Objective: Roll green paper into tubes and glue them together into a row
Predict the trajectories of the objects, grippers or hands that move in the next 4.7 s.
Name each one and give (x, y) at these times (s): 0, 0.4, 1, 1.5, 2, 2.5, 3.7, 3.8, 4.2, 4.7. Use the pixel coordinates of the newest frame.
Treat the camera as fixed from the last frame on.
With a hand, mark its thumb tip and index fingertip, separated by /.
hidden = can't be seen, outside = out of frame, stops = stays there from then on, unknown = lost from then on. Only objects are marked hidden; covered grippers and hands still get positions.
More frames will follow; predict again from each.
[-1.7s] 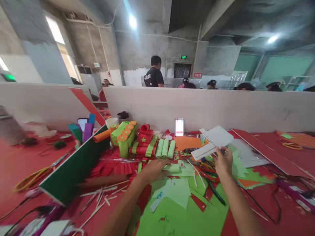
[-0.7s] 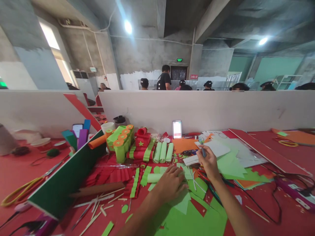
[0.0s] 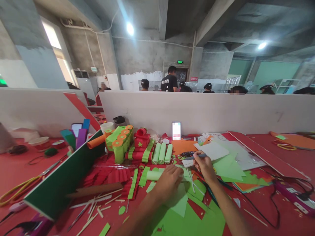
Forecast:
white foam board piece: (211, 151) (211, 151) (211, 151) (211, 151) (210, 152) hidden (153, 133) (151, 133) (149, 130) (150, 129)
dark marker pen: (200, 156) (191, 161) (182, 167) (172, 161) (166, 165) (167, 166) hidden hidden hidden hidden
left hand: (181, 178)/(183, 176) (172, 170)/(174, 168) (174, 171)/(178, 168) (167, 164)/(170, 166) (158, 166)/(165, 165) (162, 166)/(167, 167) (165, 159)/(163, 154) (164, 158)/(161, 151) stops
right hand: (194, 154)/(195, 157) (188, 160)/(189, 163) (182, 168)/(182, 167) (193, 156)/(191, 155) (212, 158)/(212, 155) unknown

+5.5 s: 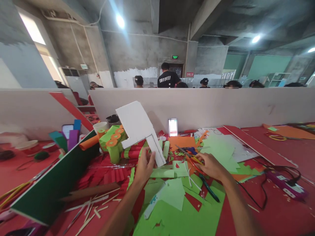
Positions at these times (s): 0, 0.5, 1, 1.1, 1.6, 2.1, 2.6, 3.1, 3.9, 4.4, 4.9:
white foam board piece: (139, 126) (135, 126) (122, 127) (119, 126) (120, 126) (125, 126) (125, 127) (126, 127) (126, 128) (117, 132) (121, 133)
scissors with red and yellow handles: (193, 159) (187, 156) (175, 167) (174, 167) (170, 170) (168, 168) (168, 168) (167, 168) (168, 169) (168, 172) (169, 173)
left hand: (156, 153)/(154, 151) (156, 153)/(150, 145) (151, 150)/(147, 147) (152, 151)/(147, 147) (154, 152)/(148, 147) (155, 152)/(150, 147) (155, 152)/(151, 148) (155, 152)/(151, 147) (154, 152)/(150, 149) (151, 150)/(151, 150) (156, 152)/(157, 153)
right hand: (195, 165)/(195, 160) (190, 161)/(187, 156) (178, 172)/(178, 174) (178, 173)/(178, 175) (175, 177)/(173, 178) (174, 176)/(173, 177) (172, 176)/(172, 176) (172, 174)/(172, 178) (170, 175)/(175, 179) (171, 178)/(173, 180) (172, 177)/(176, 179)

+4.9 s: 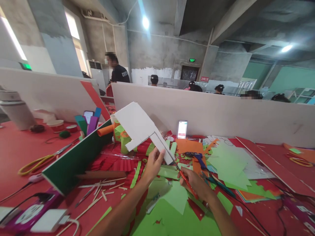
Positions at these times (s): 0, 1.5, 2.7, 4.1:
white foam board piece: (138, 127) (146, 127) (142, 132) (148, 134)

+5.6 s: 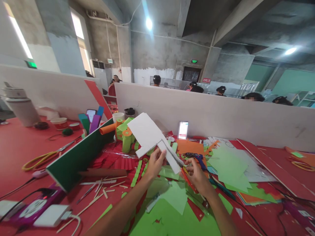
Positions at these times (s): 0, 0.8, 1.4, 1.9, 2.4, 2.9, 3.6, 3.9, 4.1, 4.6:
white foam board piece: (148, 135) (151, 132) (155, 134) (154, 135) (155, 135) (156, 137) (158, 137) (158, 137) (160, 139) (161, 139)
left hand: (167, 151)/(166, 156) (169, 153)/(167, 159) (171, 154)/(169, 160) (171, 155)/(168, 161) (168, 151)/(167, 157) (170, 154)/(168, 162) (171, 154)/(168, 163) (171, 155)/(169, 163) (174, 156)/(171, 164) (173, 155)/(172, 162)
right hand: (181, 173)/(184, 166) (179, 175)/(177, 165) (178, 173)/(177, 170) (176, 174)/(178, 173) (176, 174)/(179, 173) (176, 173)/(176, 170) (175, 172)/(177, 172) stops

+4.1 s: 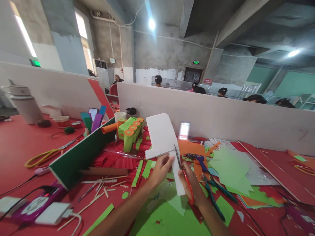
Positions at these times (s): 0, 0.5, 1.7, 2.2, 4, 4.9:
white foam board piece: (162, 139) (163, 139) (169, 136) (165, 138) (165, 151) (165, 154)
scissors with red and yellow handles: (183, 169) (182, 169) (190, 174) (193, 171) (217, 162) (190, 167)
left hand: (175, 157)/(172, 165) (175, 156)/(173, 163) (173, 157)/(170, 162) (169, 155)/(173, 159) (177, 162)/(176, 172) (179, 163)/(181, 177)
right hand: (178, 170)/(178, 171) (177, 171)/(179, 173) (190, 174)/(187, 173) (196, 171)/(188, 171) (210, 156)/(214, 156) (189, 167)/(182, 166)

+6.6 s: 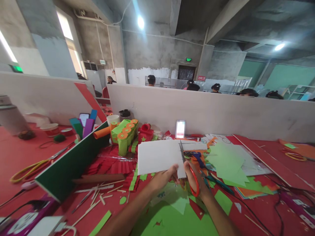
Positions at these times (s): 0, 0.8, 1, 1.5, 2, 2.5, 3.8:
white foam board piece: (162, 157) (162, 157) (162, 156) (161, 155) (165, 159) (164, 158) (147, 146)
scissors with red and yellow handles: (186, 166) (186, 166) (187, 165) (188, 165) (189, 166) (188, 166) (191, 188)
left hand: (177, 164)/(179, 182) (178, 164)/(179, 183) (176, 164)/(179, 180) (176, 162)/(178, 179) (180, 166)/(181, 187) (180, 167)/(181, 187) (160, 154)/(158, 162)

